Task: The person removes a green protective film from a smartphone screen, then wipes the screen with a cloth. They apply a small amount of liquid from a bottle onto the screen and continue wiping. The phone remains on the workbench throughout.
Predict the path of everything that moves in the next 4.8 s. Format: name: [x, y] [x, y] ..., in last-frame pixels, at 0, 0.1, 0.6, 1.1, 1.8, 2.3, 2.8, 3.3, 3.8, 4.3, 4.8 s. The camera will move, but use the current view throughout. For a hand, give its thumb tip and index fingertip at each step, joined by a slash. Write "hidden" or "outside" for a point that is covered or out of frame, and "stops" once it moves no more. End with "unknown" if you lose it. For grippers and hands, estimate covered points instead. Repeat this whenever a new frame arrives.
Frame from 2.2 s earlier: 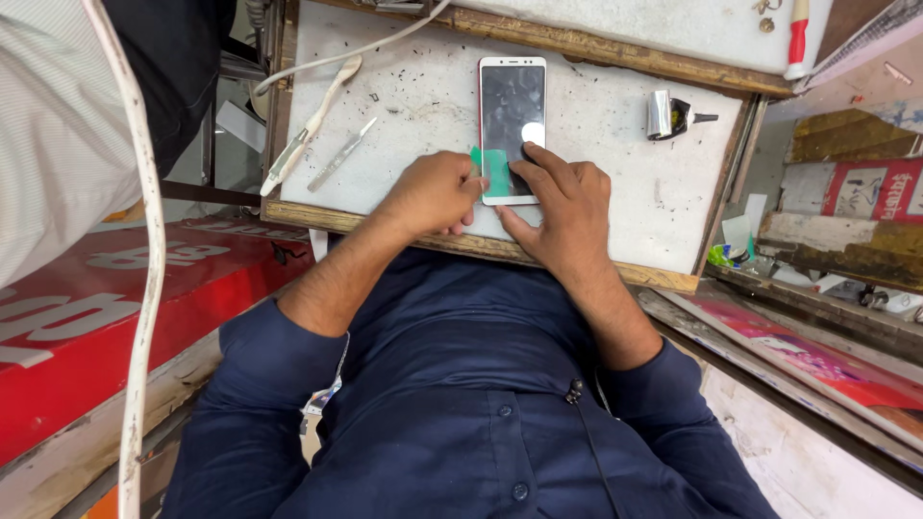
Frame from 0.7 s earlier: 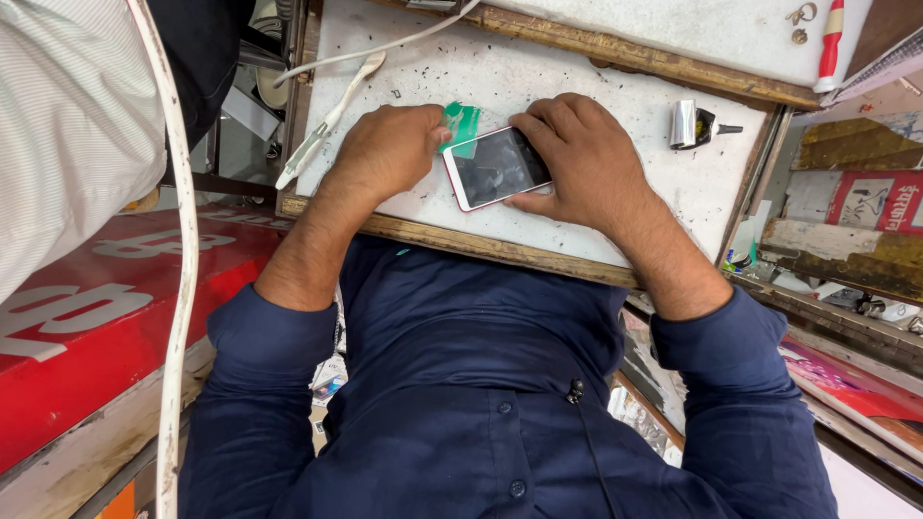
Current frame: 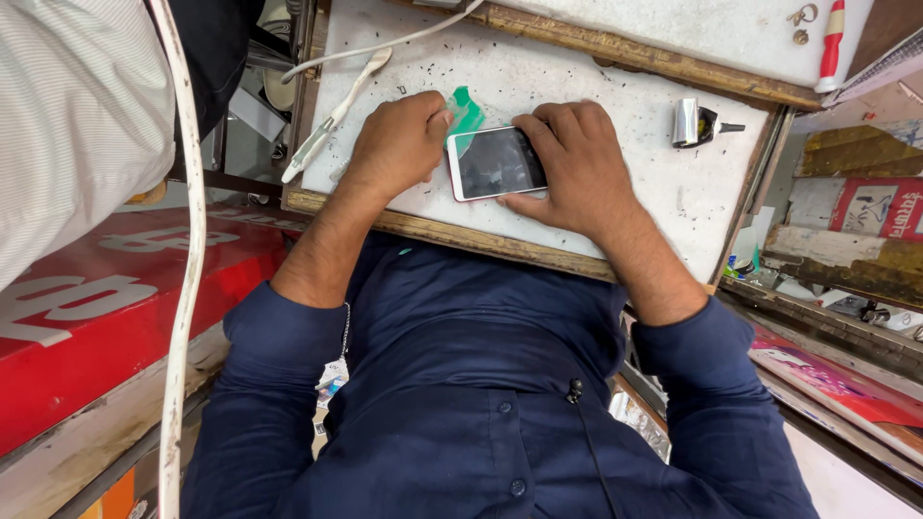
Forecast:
red-edged smartphone: [508, 161] [507, 159] [511, 163] [508, 164] [508, 171] [501, 171] [506, 162] [509, 153] [505, 162] [510, 157] [530, 125]
green plastic film card: [464, 115] [463, 117] [447, 126] [463, 119] [456, 123] [430, 125] [432, 144] [449, 130] [451, 107] [435, 144] [444, 192]
left hand: [447, 117]/[441, 135] [451, 117]/[440, 128] [441, 137]/[431, 145] [456, 128]/[442, 131] [451, 133]/[437, 142] [425, 142]/[416, 167] [431, 154]/[421, 168] [446, 138]/[438, 156] [451, 127]/[445, 151] [441, 159]/[429, 184] [441, 202]/[429, 224]
right hand: [505, 199]/[519, 119] [500, 194]/[523, 119] [502, 200]/[525, 124] [494, 199]/[513, 125] [493, 208]/[511, 134] [487, 209]/[504, 136] [492, 196]/[518, 126] [497, 187]/[529, 120] [493, 193]/[521, 126] [496, 190]/[525, 124] [513, 161]/[556, 97]

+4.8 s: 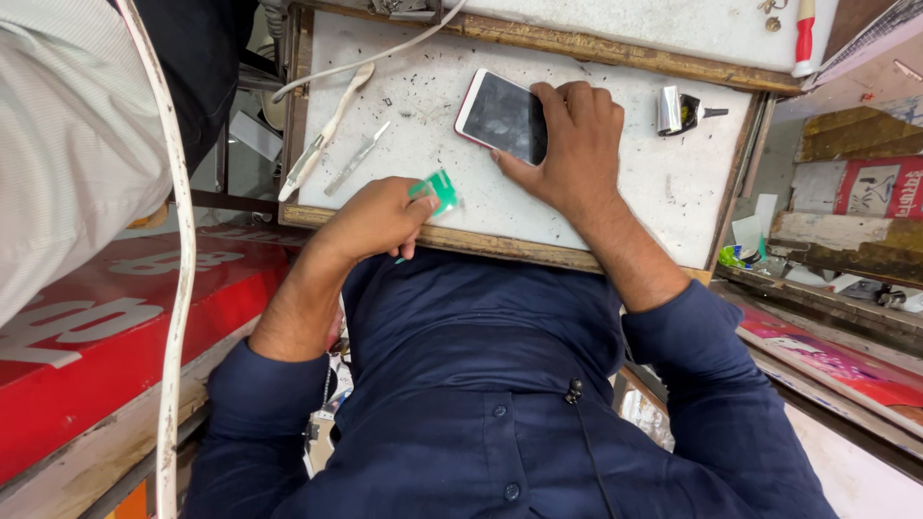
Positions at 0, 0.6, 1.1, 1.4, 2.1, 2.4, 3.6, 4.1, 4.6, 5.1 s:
red-edged smartphone: [512, 118] [517, 132] [514, 137] [515, 137] [513, 139] [513, 139] [513, 139] [502, 161] stops
green plastic film card: [436, 192] [430, 114] [446, 70] [446, 68] [412, 135] [358, 124] stops
clear phone front glass: hidden hidden hidden hidden [518, 161] [484, 186] [477, 213] [473, 236] [437, 121] [569, 117]
black display panel: hidden hidden hidden hidden [513, 136] [513, 136] [513, 136] [502, 160] stops
left hand: [433, 201]/[423, 223] [428, 127]/[433, 108] [451, 79]/[450, 71] [456, 79]/[454, 78] [422, 149]/[424, 142] [376, 148]/[339, 99] [426, 181]/[432, 197] [407, 196]/[410, 211] [393, 181]/[391, 168] [465, 197]/[452, 143]
right hand: [500, 155]/[538, 88] [537, 181]/[562, 111] [528, 192]/[552, 147] [526, 192]/[551, 147] [539, 196]/[554, 179] [540, 236]/[535, 234] [565, 206]/[572, 161] [546, 210]/[554, 142] [575, 153]/[563, 93] [603, 127]/[598, 102]

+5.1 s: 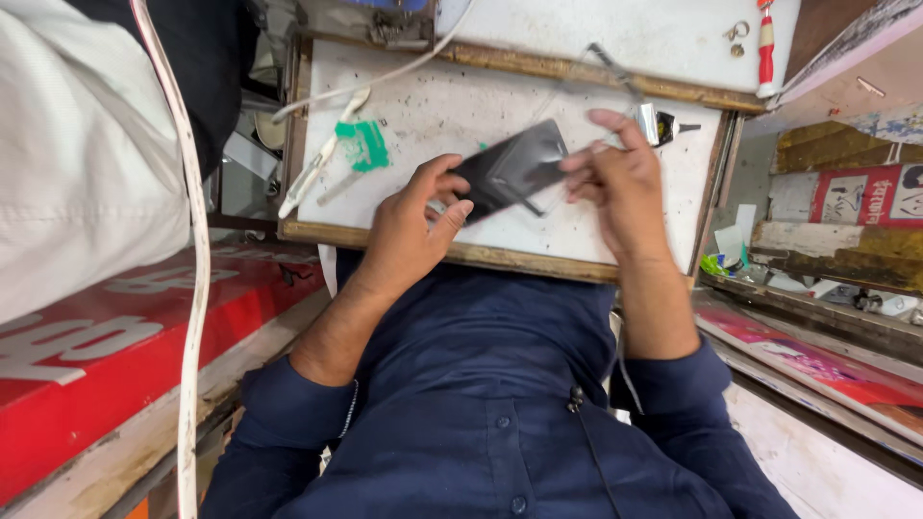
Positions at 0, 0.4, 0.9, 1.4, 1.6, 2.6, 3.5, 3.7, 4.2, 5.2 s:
red-edged smartphone: [505, 173] [510, 164] [524, 174] [526, 175] [526, 170] [532, 170] stops
green plastic film card: [362, 146] [362, 146] [362, 146] [362, 146] [362, 146] [412, 148] [474, 160] [474, 160] [466, 169] [466, 134]
clear phone front glass: [565, 133] [594, 46] [529, 6] [537, 36] stops
black display panel: [505, 173] [514, 161] [524, 174] [526, 175] [526, 170] [532, 171] stops
left hand: [467, 210]/[454, 159] [492, 222]/[485, 154] [506, 228]/[508, 205] [454, 199]/[456, 181] [417, 178]/[416, 158] [416, 148]/[404, 143] [477, 168]/[473, 148] [475, 170]/[470, 151] [470, 175]/[466, 156] [475, 148]/[468, 149]
right hand: [596, 141]/[591, 118] [614, 49]/[627, 19] [552, 25]/[579, 1] [543, 156]/[576, 105] [492, 217]/[531, 145] [545, 214]/[559, 144] [539, 222]/[556, 162] stops

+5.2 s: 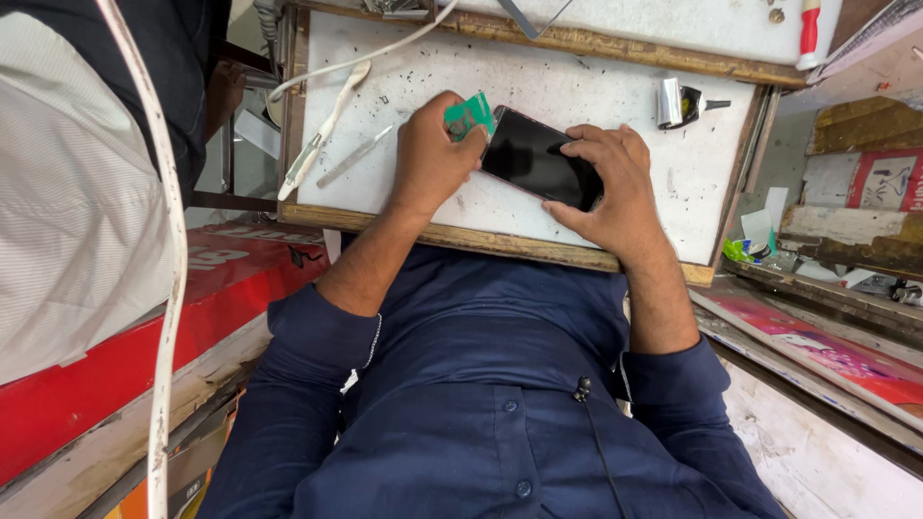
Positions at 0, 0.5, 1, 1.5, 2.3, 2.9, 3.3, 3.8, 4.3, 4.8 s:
green plastic film card: [469, 117] [478, 137] [478, 109] [489, 103] [493, 92] [317, 109] [308, 122] [339, 108] stops
black display panel: [541, 159] [542, 159] [538, 162] [534, 164] [620, 162] [520, 128] [539, 101] [566, 112] stops
left hand: [479, 132]/[472, 132] [483, 138]/[474, 133] [489, 124]/[479, 118] [498, 122]/[484, 121] [497, 96]/[494, 104] [317, 113]/[317, 110] [311, 127]/[299, 129] [356, 117]/[333, 94] [468, 128]/[458, 133] [467, 129]/[462, 126]
right hand: [547, 208]/[567, 152] [547, 209]/[568, 158] [546, 213]/[567, 161] [545, 210]/[562, 156] [587, 201]/[658, 141] [524, 178]/[551, 100] [527, 139]/[565, 72] [607, 149]/[630, 104] [716, 130]/[712, 129] [763, 65]/[765, 71]

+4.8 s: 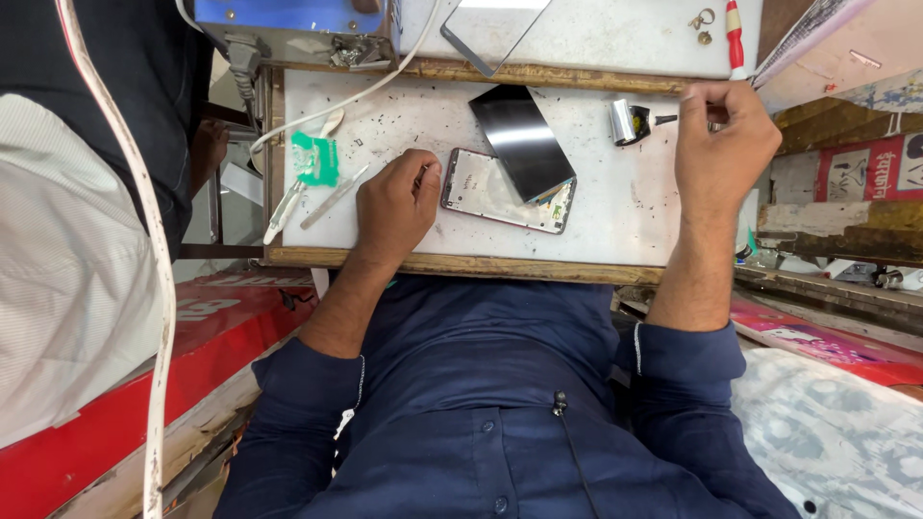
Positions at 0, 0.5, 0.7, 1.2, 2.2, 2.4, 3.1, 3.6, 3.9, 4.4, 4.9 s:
black display panel: [522, 143] [522, 143] [522, 143] [522, 143] [522, 143] [522, 143] [522, 143] [522, 143] [519, 136] [507, 182] [511, 189]
left hand: [436, 166]/[430, 163] [439, 165]/[424, 180] [435, 166]/[423, 171] [513, 258]/[501, 211] [485, 154]/[471, 140] [480, 155]/[466, 145] [435, 182]/[434, 169] [433, 221]/[433, 212] [444, 215]/[443, 206] [443, 208]/[442, 199] [459, 209]/[458, 188]
right hand: [695, 88]/[698, 93] [541, 204]/[574, 148] [537, 215]/[570, 151] [598, 203]/[601, 159] [577, 204]/[590, 164] [576, 204]/[588, 164] [672, 137]/[680, 108] [669, 138]/[686, 114] [507, 184]/[541, 104] [521, 231]/[522, 152] [530, 235]/[532, 170]

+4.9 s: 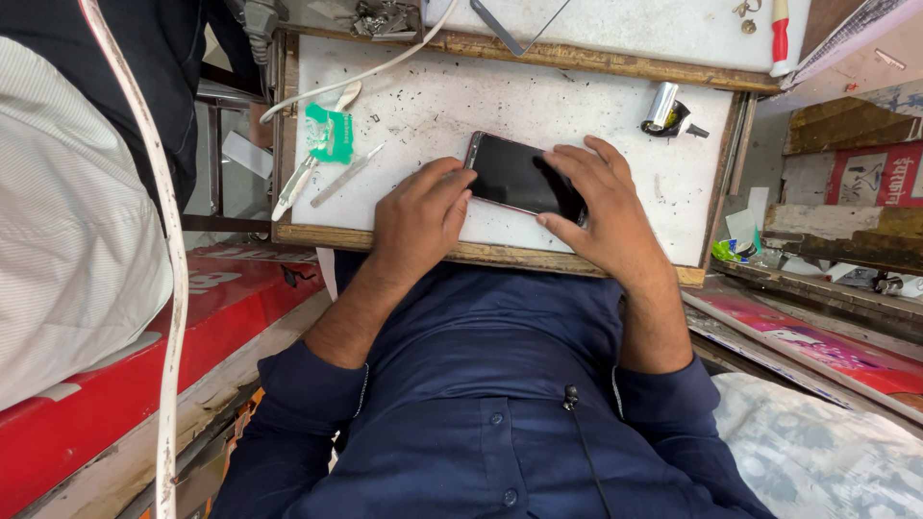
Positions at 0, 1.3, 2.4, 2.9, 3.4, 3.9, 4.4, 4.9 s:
red-edged smartphone: [525, 177] [524, 178] [537, 186] [520, 195] [519, 200] [519, 202] [522, 182] [502, 178]
black display panel: [525, 176] [522, 178] [539, 187] [522, 198] [526, 204] [525, 205] [529, 184] [502, 178]
rolled glue tube with black nozzle: [666, 112] [666, 112] [666, 112] [666, 112] [666, 112] [666, 112] [662, 111] [601, 141]
left hand: [470, 194]/[471, 172] [484, 104]/[461, 105] [515, 226]/[533, 160] [508, 230]/[522, 175] [510, 204]/[506, 164] [514, 201]/[504, 170] [523, 164]/[506, 139] [504, 233]/[503, 204]
right hand: [541, 224]/[548, 157] [573, 192]/[579, 156] [606, 202]/[589, 178] [561, 194]/[555, 165] [562, 183]/[545, 172] [558, 192]/[549, 169] [649, 137]/[660, 109] [597, 159]/[616, 131]

